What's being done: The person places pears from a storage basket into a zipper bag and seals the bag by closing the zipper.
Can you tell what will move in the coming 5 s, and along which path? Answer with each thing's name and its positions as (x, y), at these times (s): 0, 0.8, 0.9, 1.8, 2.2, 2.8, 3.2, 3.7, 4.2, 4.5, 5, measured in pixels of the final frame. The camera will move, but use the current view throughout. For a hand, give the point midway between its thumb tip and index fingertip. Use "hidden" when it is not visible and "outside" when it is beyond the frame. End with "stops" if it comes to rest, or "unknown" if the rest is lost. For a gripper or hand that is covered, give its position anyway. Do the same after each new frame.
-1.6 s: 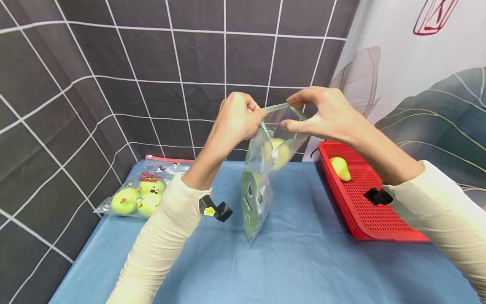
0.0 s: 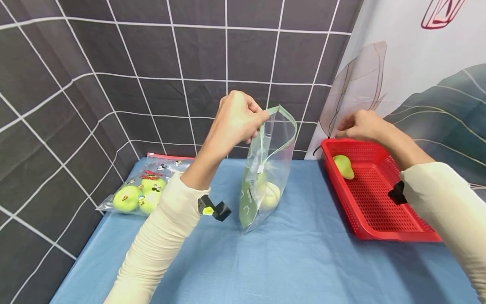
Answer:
green pear: (344, 166) (344, 166) (344, 166) (344, 169) (347, 166) (354, 155) (351, 141) (340, 123) (321, 93) (307, 87) (287, 88)
right hand: (343, 133) (349, 162) (348, 164) (345, 168) (349, 166) (361, 153) (360, 140) (348, 118) (331, 88) (318, 84) (299, 88)

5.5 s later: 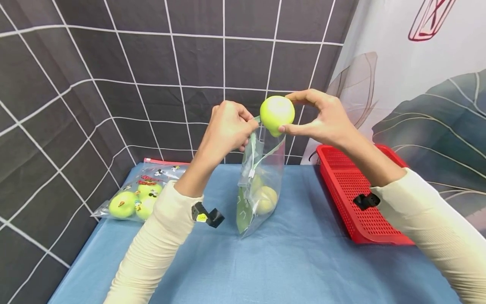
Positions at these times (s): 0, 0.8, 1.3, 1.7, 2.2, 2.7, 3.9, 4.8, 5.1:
clear zipper bag with green print: (260, 176) (256, 174) (257, 173) (257, 166) (256, 168) (252, 173) (247, 167) stops
green pear: (277, 114) (251, 184) (251, 184) (251, 184) (248, 187) (245, 191) (241, 187) (225, 198) (225, 198)
pale yellow pear: (266, 200) (266, 200) (266, 200) (265, 199) (265, 197) (264, 195) hidden (242, 189) (242, 189)
left hand: (256, 125) (254, 123) (258, 123) (257, 125) (253, 125) (228, 123) (225, 124) (263, 111) (277, 126)
right hand: (288, 113) (297, 122) (274, 177) (247, 194) (257, 181) (287, 155) (281, 123) (286, 130) (285, 132)

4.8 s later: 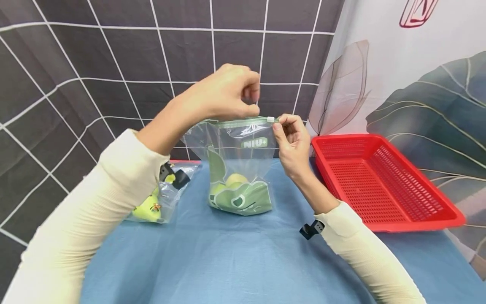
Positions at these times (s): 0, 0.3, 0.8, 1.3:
left hand: (254, 105) (269, 119) (268, 122) unknown

